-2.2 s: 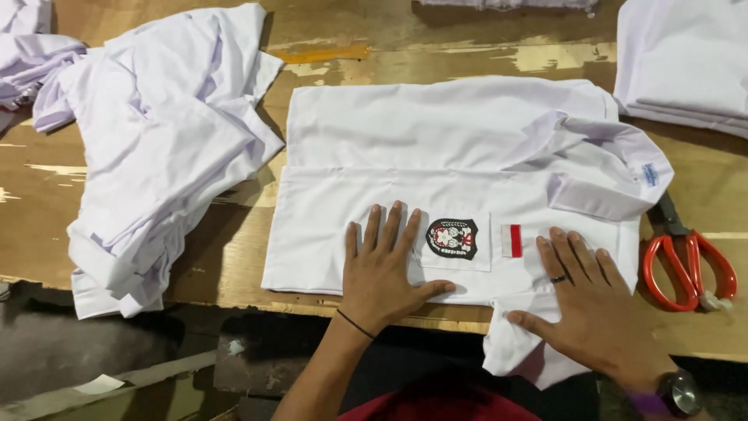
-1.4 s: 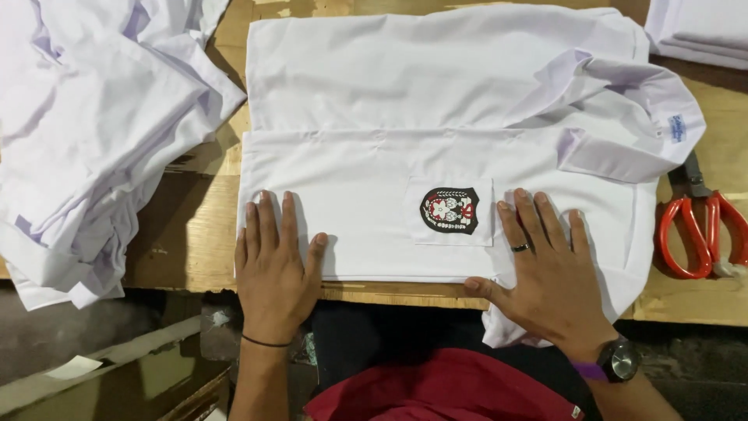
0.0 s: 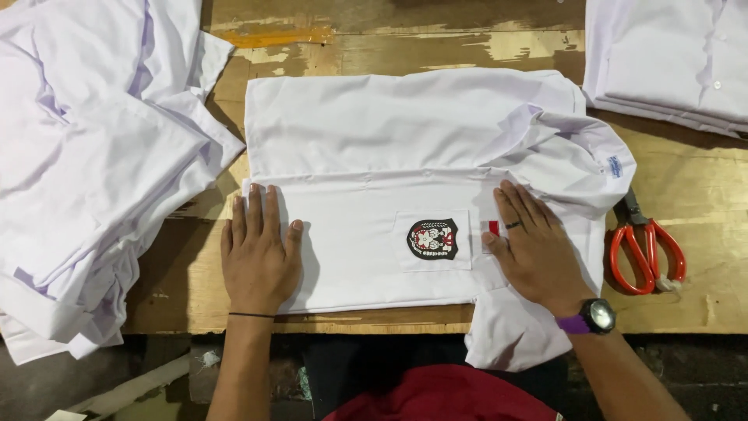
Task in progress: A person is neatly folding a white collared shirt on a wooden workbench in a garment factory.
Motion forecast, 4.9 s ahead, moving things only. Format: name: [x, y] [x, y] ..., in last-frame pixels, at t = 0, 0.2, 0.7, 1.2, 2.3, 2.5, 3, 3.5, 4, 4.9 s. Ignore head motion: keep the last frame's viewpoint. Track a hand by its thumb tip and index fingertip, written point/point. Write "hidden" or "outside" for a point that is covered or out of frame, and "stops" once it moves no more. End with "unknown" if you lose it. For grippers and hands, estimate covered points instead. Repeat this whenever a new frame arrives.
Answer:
white collared shirt with crest and flag patch: [432, 193] [432, 193] [432, 193] [432, 193] [432, 193] [432, 193] [418, 182] [423, 185] [422, 181] [425, 187]
left hand: [299, 221]/[272, 191] [295, 222]/[266, 192] [289, 228]/[258, 189] [306, 225]/[266, 183] [459, 340]/[412, 279] [488, 332]/[443, 273] [473, 339]/[477, 312] [466, 340]/[474, 324] [446, 342]/[467, 291] [474, 347]/[480, 336]
right hand: [483, 234]/[496, 191] [496, 237]/[508, 193] [487, 262]/[500, 213] [462, 244]/[476, 197] [502, 289]/[518, 241] [489, 303]/[513, 252] [538, 365]/[574, 309] [550, 350]/[565, 320] [532, 366]/[550, 336] [553, 338]/[561, 318]

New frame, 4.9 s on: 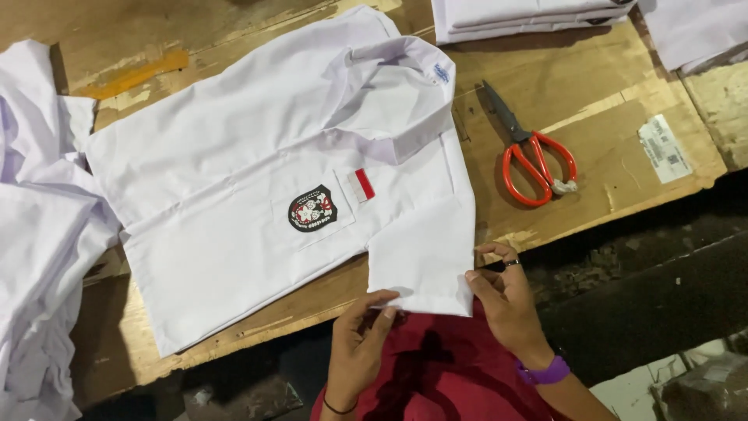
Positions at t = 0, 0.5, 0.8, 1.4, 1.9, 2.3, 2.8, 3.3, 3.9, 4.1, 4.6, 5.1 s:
white collared shirt with crest and flag patch: [292, 175] [290, 176] [292, 176] [301, 174] [300, 169] [307, 166] stops
left hand: [391, 307]/[398, 296] [456, 347]/[456, 296] [466, 340]/[465, 291] [468, 336]/[467, 287] [365, 248]/[356, 212] [359, 262]/[301, 217] [245, 292]/[209, 270] [328, 214]/[288, 186] [230, 230]/[210, 202] [191, 253]/[167, 228] [192, 251]/[164, 228] [190, 252]/[160, 229]
right hand: [470, 275]/[475, 254] [477, 212]/[485, 183] [415, 143]/[411, 126] [406, 100]/[410, 92] [375, 213]/[384, 161] [376, 242]/[393, 163] [379, 246]/[395, 166] [379, 243]/[396, 165] [382, 240]/[395, 166] [382, 241]/[396, 167] [327, 236]/[332, 168] [345, 189]/[353, 141]

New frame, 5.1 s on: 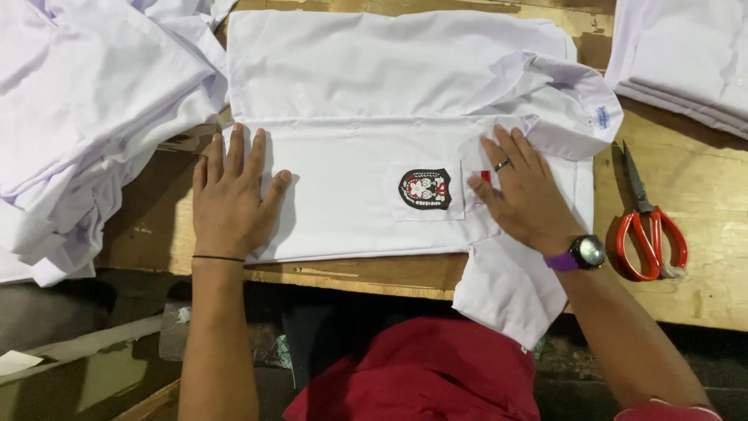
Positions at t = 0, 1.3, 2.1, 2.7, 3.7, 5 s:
left hand: [288, 171]/[261, 135] [289, 171]/[259, 136] [442, 241]/[445, 247] [435, 238]/[437, 232] [231, 223]/[245, 227] [307, 285]/[254, 258]
right hand: [467, 179]/[485, 139] [542, 117]/[553, 121] [456, 267]/[466, 230] [466, 236]/[468, 226] [495, 235]/[482, 234] [453, 271]/[452, 246]

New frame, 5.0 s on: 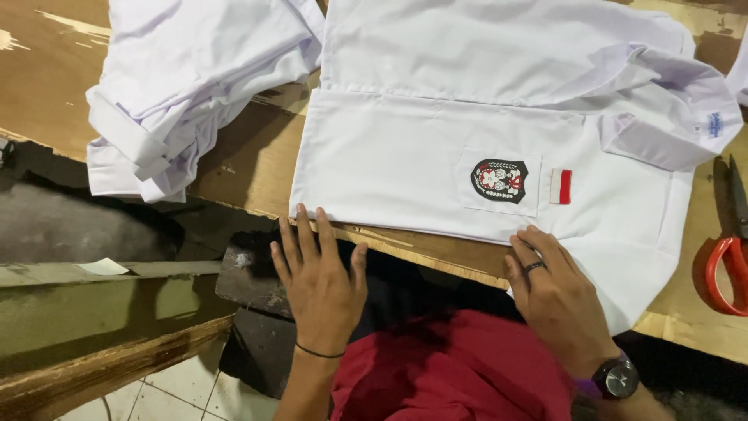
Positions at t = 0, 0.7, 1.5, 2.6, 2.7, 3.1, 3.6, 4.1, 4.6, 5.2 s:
left hand: [363, 245]/[319, 210] [321, 226]/[299, 189] [365, 190]/[343, 150] [347, 138]/[331, 107] [347, 139]/[329, 108] [425, 150]/[421, 111] [362, 136]/[347, 104] [364, 133]/[339, 99] [370, 133]/[324, 93] [553, 255]/[552, 198]
right hand: [508, 259]/[512, 235] [516, 267]/[518, 237] [462, 262]/[479, 211] [455, 175]/[476, 131] [454, 175]/[476, 132] [432, 147]/[440, 110] [458, 156]/[467, 117] [469, 161]/[480, 115] [469, 159]/[491, 113] [549, 243]/[589, 191]

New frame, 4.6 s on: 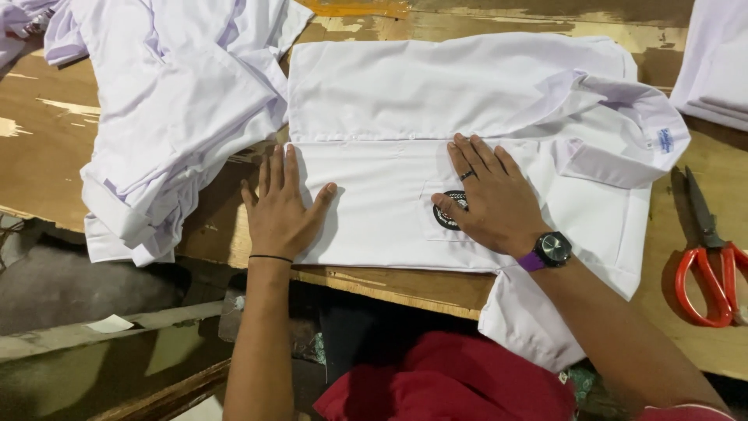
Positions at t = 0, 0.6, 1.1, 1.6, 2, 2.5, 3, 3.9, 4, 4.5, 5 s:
left hand: [335, 183]/[291, 149] [517, 285]/[510, 230] [521, 312]/[532, 254] [520, 327]/[539, 323] [519, 354]/[545, 336] [488, 324]/[494, 297] [484, 324]/[494, 291] [523, 284]/[508, 237] [484, 272]/[469, 228] [326, 236]/[298, 207] [460, 209]/[449, 171]
right hand: [431, 197]/[450, 149] [518, 270]/[550, 216] [620, 214]/[630, 180] [627, 162]/[639, 161] [653, 218]/[674, 215] [642, 245]/[638, 251] [618, 258]/[659, 249] [543, 264]/[576, 220] [540, 262]/[575, 223] [539, 262]/[576, 226] [472, 204]/[492, 168]

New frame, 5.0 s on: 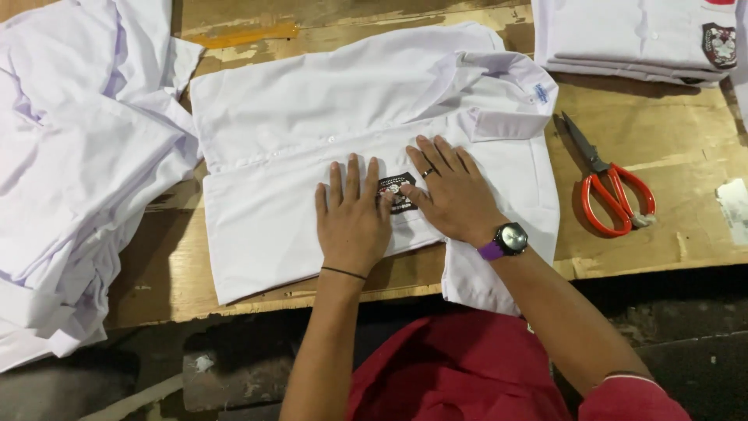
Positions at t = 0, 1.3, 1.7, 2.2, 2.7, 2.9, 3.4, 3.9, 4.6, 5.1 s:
left hand: [391, 193]/[373, 162] [289, 216]/[262, 189] [289, 218]/[262, 189] [289, 218]/[262, 192] [290, 220]/[260, 196] [304, 222]/[265, 192] [497, 140]/[493, 104] [487, 120]/[489, 118] [536, 123]/[525, 122] [562, 91]/[532, 94]
right hand: [402, 186]/[410, 150] [497, 135]/[509, 111] [462, 196]/[484, 160] [462, 194]/[483, 163] [510, 255]/[506, 234] [524, 160]/[525, 138] [509, 110]/[506, 107] [518, 95]/[536, 126] [533, 198]/[550, 182] [553, 206]/[555, 239]

